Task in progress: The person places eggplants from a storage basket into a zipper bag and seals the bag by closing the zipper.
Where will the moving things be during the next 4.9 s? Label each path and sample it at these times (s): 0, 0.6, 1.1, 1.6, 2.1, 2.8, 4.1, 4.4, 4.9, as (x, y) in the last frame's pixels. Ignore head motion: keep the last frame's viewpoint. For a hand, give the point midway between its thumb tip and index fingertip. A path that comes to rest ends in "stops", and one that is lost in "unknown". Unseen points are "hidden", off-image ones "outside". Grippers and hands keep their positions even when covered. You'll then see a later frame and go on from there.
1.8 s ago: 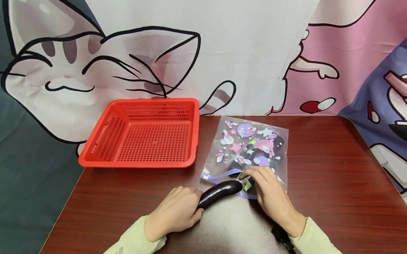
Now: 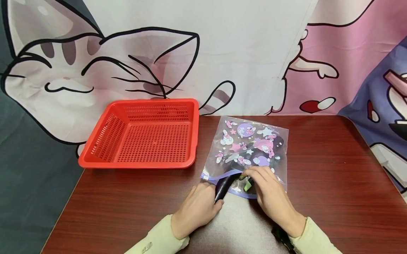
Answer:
dark purple eggplant: (225, 183) (229, 179) (233, 176) (236, 172) (237, 164) (239, 159) (239, 157) (239, 157) hidden
left hand: (217, 203) (224, 192) (229, 189) (232, 186) (238, 185) (240, 183) (242, 186) (227, 194) (204, 177)

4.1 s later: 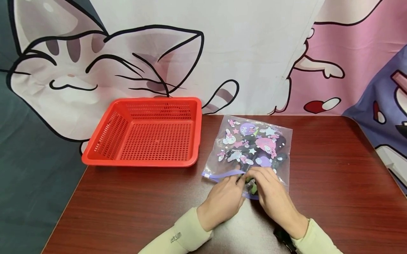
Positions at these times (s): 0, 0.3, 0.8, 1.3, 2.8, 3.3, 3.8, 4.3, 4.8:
left hand: (245, 186) (229, 194) (206, 176) (204, 185) (216, 184) (213, 185) stops
right hand: (252, 178) (253, 178) (253, 176) (239, 187) (222, 184) (222, 184) (224, 184) (227, 184) (229, 185)

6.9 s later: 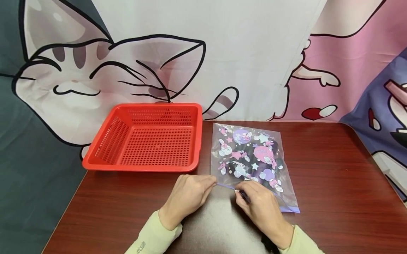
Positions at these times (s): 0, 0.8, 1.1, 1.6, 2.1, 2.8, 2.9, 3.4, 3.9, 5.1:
right hand: (236, 191) (238, 191) (239, 191) (241, 191) (243, 192) (246, 192) (246, 192) (248, 192) (249, 193) (254, 195)

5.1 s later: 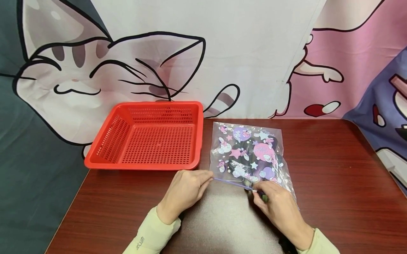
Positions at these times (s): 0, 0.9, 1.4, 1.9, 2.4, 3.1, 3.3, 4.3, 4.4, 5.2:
right hand: (254, 193) (259, 193) (260, 193) (263, 195) (266, 195) (270, 196) (270, 195) (275, 196) (275, 196) (278, 199)

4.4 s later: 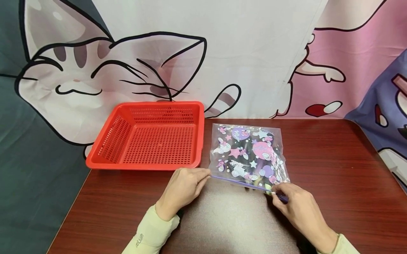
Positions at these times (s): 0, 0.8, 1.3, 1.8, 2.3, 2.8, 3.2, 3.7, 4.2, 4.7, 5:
left hand: (210, 177) (209, 178) (208, 177) (209, 177) (209, 177) (209, 177) (209, 178) (208, 177) (209, 176) (208, 179) (203, 187)
right hand: (274, 195) (277, 198) (279, 198) (282, 199) (284, 199) (286, 200) (289, 200) (292, 201) (294, 200) stops

